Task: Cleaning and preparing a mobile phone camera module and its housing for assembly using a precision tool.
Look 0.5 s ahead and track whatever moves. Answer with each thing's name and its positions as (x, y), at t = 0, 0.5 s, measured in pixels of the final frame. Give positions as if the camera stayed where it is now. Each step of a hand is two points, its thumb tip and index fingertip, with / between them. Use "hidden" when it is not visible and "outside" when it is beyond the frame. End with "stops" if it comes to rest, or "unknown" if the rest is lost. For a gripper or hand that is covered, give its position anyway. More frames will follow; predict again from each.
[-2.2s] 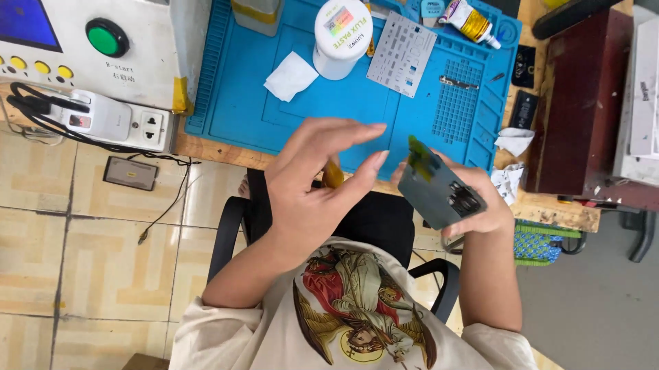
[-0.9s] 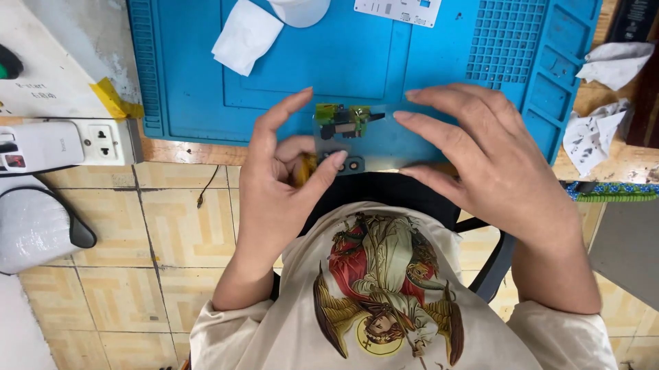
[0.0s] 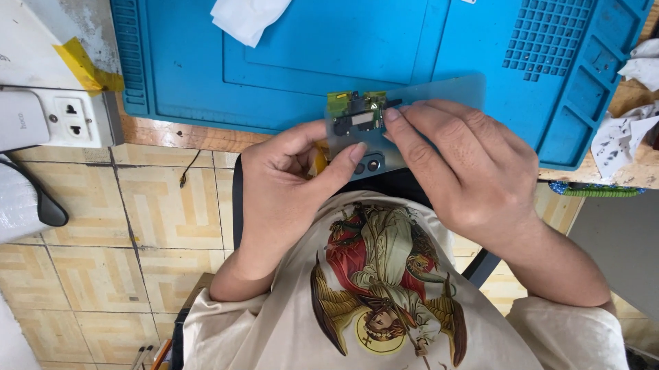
left hand: (360, 147)/(358, 125) (354, 150)/(352, 137)

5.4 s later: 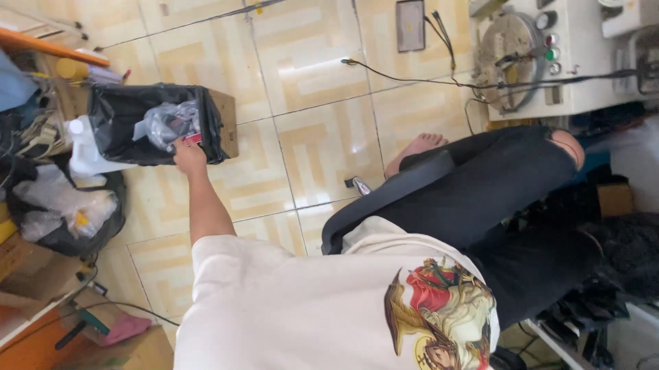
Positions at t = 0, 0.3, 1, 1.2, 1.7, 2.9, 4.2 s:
trash bin with black liner: (160, 125) (226, 146) outside stops
left hand: (190, 143)/(189, 140) (263, 145)/(257, 143) (561, 220)/(530, 223) outside outside outside outside

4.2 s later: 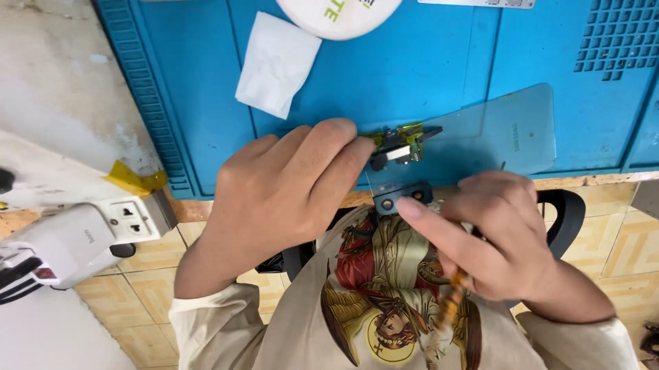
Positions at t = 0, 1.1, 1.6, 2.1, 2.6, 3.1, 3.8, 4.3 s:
orange-handled precision knife: (455, 288) (393, 221) (387, 219) (386, 218) (384, 219) (384, 219) (390, 216) (390, 217)
left hand: (354, 148)/(357, 146) (359, 169)/(360, 141) (354, 155)/(356, 136) (350, 145)/(352, 131) (347, 132)/(349, 139) (352, 137)/(348, 134) (358, 166)/(362, 136) (346, 136)/(364, 134)
right hand: (443, 253)/(413, 201) (394, 191)/(381, 153) (390, 181)/(377, 152) (389, 195)/(377, 151) (391, 187)/(377, 153) (389, 183)/(374, 154) (400, 179)/(378, 152) (411, 181)/(379, 151)

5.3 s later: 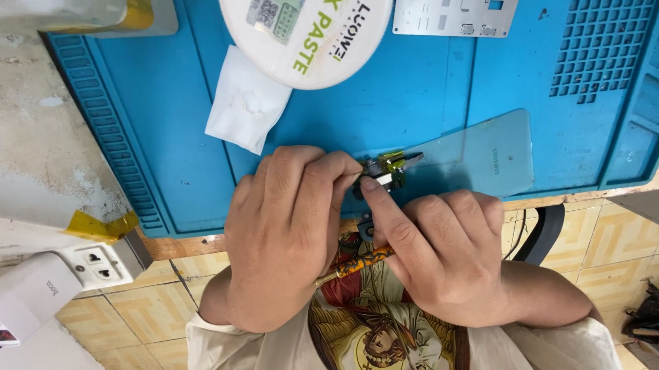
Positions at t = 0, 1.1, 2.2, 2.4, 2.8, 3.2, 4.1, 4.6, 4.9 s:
orange-handled precision knife: (379, 254) (383, 253) (382, 253) (383, 253) (383, 253) (381, 249) (381, 242) stops
left hand: (342, 170)/(346, 167) (345, 168)/(349, 165) (343, 166)/(345, 161) (343, 167)/(345, 159) (342, 165)/(344, 159) (340, 163)/(342, 158) (348, 173)/(352, 152) (351, 156)/(351, 156) (350, 158)/(349, 157)
right hand: (395, 216)/(371, 181) (391, 210)/(369, 181) (392, 205)/(370, 183) (390, 209)/(369, 181) (392, 211)/(372, 184) (393, 225)/(373, 174) (389, 195)/(368, 164) (414, 195)/(371, 162) (406, 197)/(368, 163)

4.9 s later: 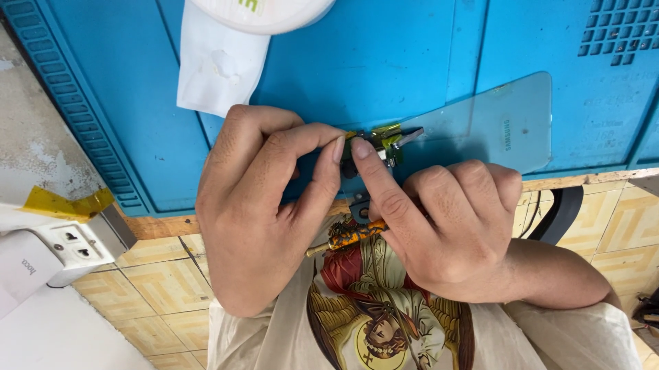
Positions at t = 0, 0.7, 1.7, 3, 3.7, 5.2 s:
blue-grey phone back cover: (451, 137) (447, 139) (444, 144) (455, 178) (467, 248) (496, 251)
small black phone module with yellow tape: (379, 147) (375, 149) (372, 152) (373, 177) (410, 251) (449, 265)
orange-handled precision knife: (375, 227) (372, 228) (369, 230) (386, 267) (428, 314) (481, 337)
left hand: (334, 135)/(334, 133) (333, 139)/(333, 137) (329, 140)/(329, 139) (324, 176)/(330, 172) (345, 286)/(357, 252) (353, 315)/(373, 249)
right hand: (401, 180)/(359, 141) (405, 169)/(356, 143) (385, 176)/(351, 146) (396, 228)/(383, 178) (405, 292)/(420, 255) (492, 285)/(470, 292)

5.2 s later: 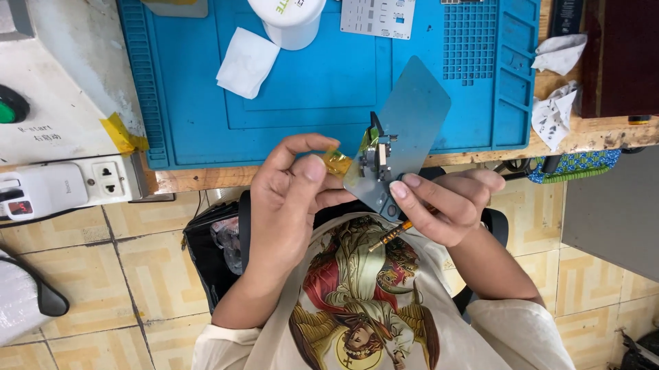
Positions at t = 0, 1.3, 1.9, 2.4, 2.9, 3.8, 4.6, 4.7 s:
blue-grey phone back cover: (399, 139) (445, 196) (440, 205) (458, 188) (438, 162) (415, 139) (400, 138) (398, 139)
small black phone module with yellow tape: (377, 154) (422, 207) (383, 226) (373, 191) (363, 175) (355, 147) (334, 142) (333, 142)
orange-handled precision knife: (407, 224) (545, 261) (546, 261) (551, 242) (506, 212) (477, 171) (463, 157) (460, 160)
left hand: (321, 162)/(333, 146) (321, 146)/(403, 120) (382, 278)/(411, 220) (396, 257)/(396, 148) (374, 186)/(362, 136) (374, 156)/(357, 102) (354, 151)/(324, 99) (353, 150)/(322, 98)
right hand: (409, 185)/(395, 188) (485, 210)/(483, 213) (484, 226)/(468, 222) (479, 192)/(477, 175) (463, 148)/(478, 138) (425, 135)/(454, 104) (409, 124)/(430, 97) (406, 125)/(430, 100)

